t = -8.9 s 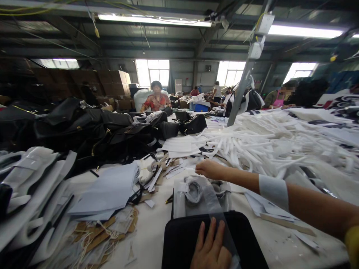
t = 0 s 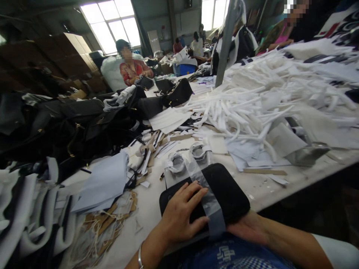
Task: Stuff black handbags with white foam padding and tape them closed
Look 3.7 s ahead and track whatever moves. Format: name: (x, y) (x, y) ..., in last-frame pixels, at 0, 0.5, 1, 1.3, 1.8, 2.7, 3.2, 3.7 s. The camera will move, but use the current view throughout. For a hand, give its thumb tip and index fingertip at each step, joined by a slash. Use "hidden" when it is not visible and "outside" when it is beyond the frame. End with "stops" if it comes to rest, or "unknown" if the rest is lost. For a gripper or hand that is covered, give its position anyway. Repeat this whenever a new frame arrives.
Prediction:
translucent white wrapping strip: (206, 198) (221, 225) (217, 220) (217, 222) (223, 231) (216, 220) (210, 209) (208, 202)
left hand: (207, 220)/(206, 190) (211, 245)/(216, 203) (204, 238)/(218, 210) (205, 236)/(217, 210) (204, 235)/(218, 206) (205, 235)/(216, 208) (205, 240)/(215, 206) (202, 237)/(214, 206)
right hand: (218, 194)/(211, 198) (231, 247)/(220, 235) (220, 250)/(211, 222) outside/(217, 254) outside/(218, 265) outside (222, 182)/(214, 176) (205, 161)/(211, 161)

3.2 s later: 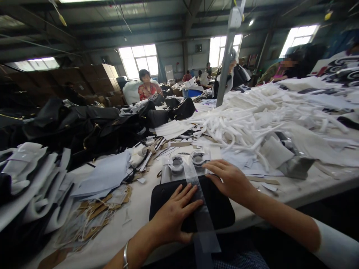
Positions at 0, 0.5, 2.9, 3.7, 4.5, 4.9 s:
translucent white wrapping strip: (199, 205) (198, 200) hidden (201, 204) (202, 205) (197, 194)
right hand: (210, 175)/(203, 169) (199, 161)/(205, 163) unknown

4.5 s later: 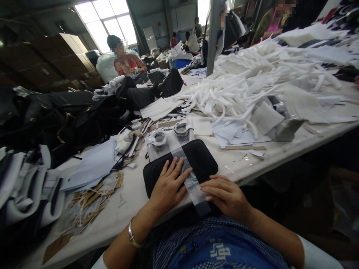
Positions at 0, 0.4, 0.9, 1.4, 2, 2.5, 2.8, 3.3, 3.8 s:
translucent white wrapping strip: (190, 179) (185, 170) (181, 163) (181, 163) (181, 164) (183, 166) stops
left hand: (184, 184)/(192, 169) (186, 183)/(187, 167) (184, 180)/(185, 173) (182, 177)/(185, 167) (183, 182)/(189, 178) (185, 184)/(191, 180) (185, 185)/(191, 181) (186, 189)/(191, 185) (188, 186)/(190, 183)
right hand: (206, 197)/(202, 192) (193, 183)/(187, 173) (190, 171)/(188, 174) (192, 169)/(188, 173) (193, 178)/(190, 179) (213, 199)/(199, 197) (205, 204)/(197, 201) (206, 203)/(198, 201) (203, 192)/(195, 193)

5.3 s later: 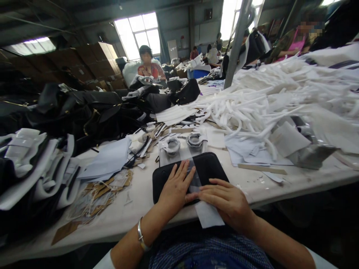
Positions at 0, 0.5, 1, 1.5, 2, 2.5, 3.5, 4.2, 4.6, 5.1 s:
translucent white wrapping strip: (195, 181) (193, 178) (193, 176) (192, 174) (192, 172) stops
small piece of clear tape: hidden hidden hidden hidden hidden hidden hidden (329, 159) (327, 167) hidden
left hand: (194, 191)/(195, 169) (193, 190)/(192, 169) (188, 189)/(189, 165) (185, 189)/(196, 171) (196, 190)/(197, 170) (196, 190)/(197, 173) (194, 191)/(196, 174) stops
right hand: (210, 199)/(199, 198) (193, 166)/(188, 168) (191, 165)/(191, 166) (191, 162)/(193, 165) (189, 157)/(189, 152) (320, 134)/(321, 130) (321, 124)/(318, 131) (328, 161)/(326, 166) (350, 180)/(323, 173) (199, 167)/(205, 165)

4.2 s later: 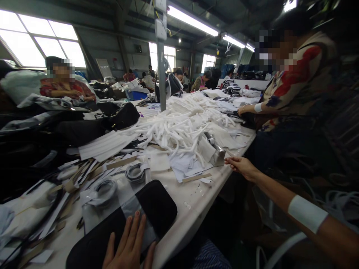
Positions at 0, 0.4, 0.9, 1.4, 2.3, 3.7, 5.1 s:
black handbag: (123, 230) (123, 230) (123, 230) (123, 230) (123, 230) (132, 229) outside
translucent white wrapping strip: (136, 214) (136, 214) (136, 214) (136, 214) (136, 214) (138, 222) outside
small piece of clear tape: (224, 158) (225, 166) hidden hidden hidden hidden hidden
left hand: (146, 243)/(146, 217) (147, 244)/(146, 216) (146, 247)/(144, 217) (147, 246)/(143, 217) (148, 245)/(144, 215) (85, 244)/(87, 233) unknown
right hand: (225, 160)/(225, 163) (234, 170)/(224, 170) (143, 211)/(150, 203) unknown

